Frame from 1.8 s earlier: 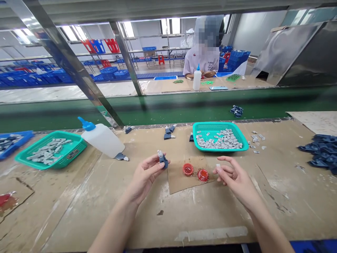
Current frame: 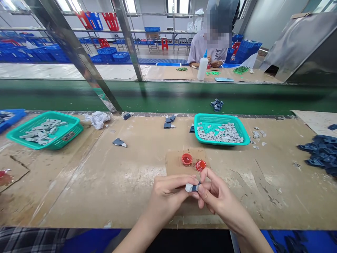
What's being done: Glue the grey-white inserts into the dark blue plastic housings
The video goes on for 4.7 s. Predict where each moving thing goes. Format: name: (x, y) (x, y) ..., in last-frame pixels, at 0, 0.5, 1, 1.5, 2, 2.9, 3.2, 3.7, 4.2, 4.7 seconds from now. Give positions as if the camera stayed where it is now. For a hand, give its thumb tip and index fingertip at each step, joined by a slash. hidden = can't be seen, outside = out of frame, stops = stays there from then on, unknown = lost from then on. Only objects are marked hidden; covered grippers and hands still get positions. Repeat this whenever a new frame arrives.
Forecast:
dark blue housing with grey tip: (192, 188) (164, 172) (122, 165) (127, 152) (132, 143) stops
dark blue housing with grey tip: (168, 126) (168, 126) (168, 126) (168, 126) (167, 132) (189, 178) (192, 187) (191, 180) (115, 142) (114, 143)
small grey-white insert: (199, 187) (171, 181) (126, 172) hidden hidden hidden hidden hidden hidden hidden
small grey-white insert: hidden hidden hidden hidden (210, 156) (201, 177) (197, 184) (195, 181) (122, 150) (118, 152)
bunch of dark blue housings: (217, 104) (217, 104) (217, 104) (217, 104) (217, 104) (217, 104) (217, 104) (217, 104) (217, 104) (144, 103)
left hand: (192, 188)/(200, 187) (169, 179)/(160, 157) (127, 167)/(121, 152) (139, 142)/(151, 128) (166, 134)/(168, 133) (192, 180)/(184, 169) (197, 189)/(189, 174) (200, 190)/(195, 164) (127, 147)/(129, 141) (121, 148)/(122, 144)
right hand: (196, 183)/(201, 186) (213, 161)/(206, 165) (204, 124)/(206, 123) (199, 128)/(201, 124) (210, 154)/(210, 157) (203, 176)/(204, 180) (195, 183)/(201, 186) (193, 179)/(203, 183) (157, 101)/(162, 95) (151, 110)/(154, 106)

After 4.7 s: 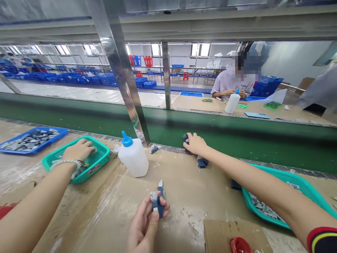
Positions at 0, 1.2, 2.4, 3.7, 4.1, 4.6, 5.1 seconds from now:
dark blue housing with grey tip: (157, 203) (165, 201) (162, 207) (162, 207) (162, 207) hidden hidden
dark blue housing with grey tip: hidden hidden (209, 181) outside outside outside outside
small grey-white insert: (155, 210) (160, 204) hidden hidden hidden hidden hidden
bunch of dark blue housings: (187, 141) (209, 162) stops
left hand: (161, 208)/(158, 194) (169, 205)/(164, 187) (201, 180)/(202, 167) outside outside outside (184, 252)/(178, 225)
right hand: (185, 142)/(187, 137) (256, 177)/(243, 174) outside outside outside outside (282, 190)/(283, 197)

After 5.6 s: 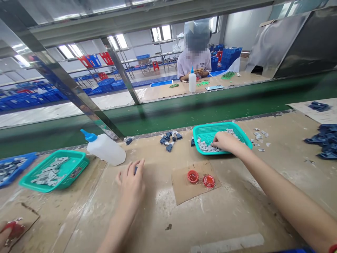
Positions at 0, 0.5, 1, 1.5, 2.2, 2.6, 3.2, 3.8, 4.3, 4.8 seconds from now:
dark blue housing with grey tip: (170, 147) (170, 148) (173, 177) (185, 187) (200, 192) (203, 190) (128, 176) hidden hidden hidden
dark blue housing with grey tip: hidden hidden hidden hidden hidden hidden hidden hidden (173, 138) (169, 167)
small grey-white insert: hidden (219, 148) (213, 176) (213, 178) (208, 196) (208, 195) hidden hidden hidden hidden
small grey-white insert: hidden hidden hidden hidden hidden hidden hidden hidden (216, 140) (217, 176)
left hand: (139, 172)/(145, 160) (174, 150)/(175, 146) (177, 180)/(170, 175) (189, 189)/(184, 185) (207, 197)/(201, 185) (214, 203)/(207, 182) (132, 179)/(125, 163) (173, 142)/(168, 134) (175, 139)/(176, 132) (167, 168)/(167, 158)
right hand: (214, 144)/(215, 147) (220, 148)/(219, 149) (213, 177)/(215, 179) (214, 178)/(216, 181) (207, 195)/(214, 199) (207, 197)/(216, 199) (216, 143)/(211, 142) (213, 141)/(213, 143) (218, 141)/(216, 142) (217, 175)/(218, 177)

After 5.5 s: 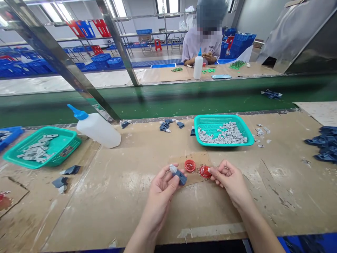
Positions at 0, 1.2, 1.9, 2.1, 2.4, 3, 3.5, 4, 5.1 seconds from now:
dark blue housing with grey tip: (179, 176) (201, 186) (128, 167) (130, 158) (124, 157) stops
dark blue housing with grey tip: hidden hidden hidden hidden hidden (181, 134) (166, 157) (167, 173) (193, 191)
small grey-white insert: (209, 169) (208, 190) (128, 172) hidden hidden hidden hidden hidden hidden
small grey-white insert: hidden hidden hidden hidden hidden (233, 169) (215, 169) (207, 171) (200, 190)
left hand: (178, 175)/(177, 165) (210, 195)/(208, 179) (135, 172)/(135, 162) (132, 162)/(134, 150) (184, 143)/(185, 133) (182, 138)/(183, 129) (165, 156)/(167, 149) (166, 172)/(168, 163) (196, 191)/(197, 184)
right hand: (210, 167)/(220, 173) (205, 188)/(219, 190) (211, 138)/(210, 138) (213, 138)/(212, 139) (224, 133)/(219, 136) (234, 167)/(236, 173) (217, 168)/(218, 174) (207, 169)/(211, 175) (198, 186)/(203, 189)

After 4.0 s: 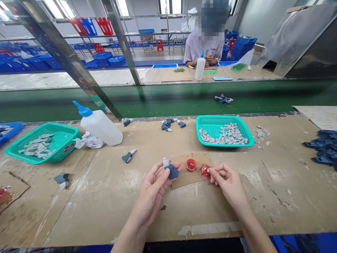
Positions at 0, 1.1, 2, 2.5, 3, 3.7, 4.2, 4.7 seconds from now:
dark blue housing with grey tip: (171, 169) (196, 187) (146, 167) (130, 154) (140, 158) stops
dark blue housing with grey tip: hidden hidden hidden hidden (165, 127) (157, 144) (181, 167) (191, 176)
small grey-white insert: (209, 170) (202, 188) hidden hidden hidden hidden hidden hidden
small grey-white insert: hidden hidden hidden hidden (210, 131) (208, 170) (212, 168) (197, 177)
left hand: (169, 169)/(170, 161) (199, 188)/(200, 182) (147, 170)/(151, 161) (131, 159)/(133, 148) (165, 130)/(168, 127) (155, 144)/(159, 141) (182, 171)/(179, 164) (193, 179)/(191, 171)
right hand: (209, 168)/(212, 174) (201, 183)/(205, 187) (215, 135)/(212, 133) (203, 130)/(199, 131) (209, 130)/(210, 132) (207, 168)/(211, 172) (212, 167)/(215, 172) (195, 175)/(204, 180)

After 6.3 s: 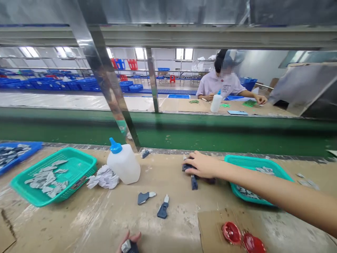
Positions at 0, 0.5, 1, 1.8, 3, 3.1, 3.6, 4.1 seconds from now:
dark blue housing with grey tip: hidden hidden (146, 236) (163, 251) stops
dark blue housing with grey tip: (194, 183) (194, 183) (194, 183) (190, 188) (228, 245) (237, 248) outside (223, 232)
bunch of dark blue housings: (190, 165) (202, 172) stops
right hand: (186, 168)/(185, 164) (253, 170)/(245, 163) (253, 172)/(253, 173) outside outside outside outside (278, 219)/(271, 222)

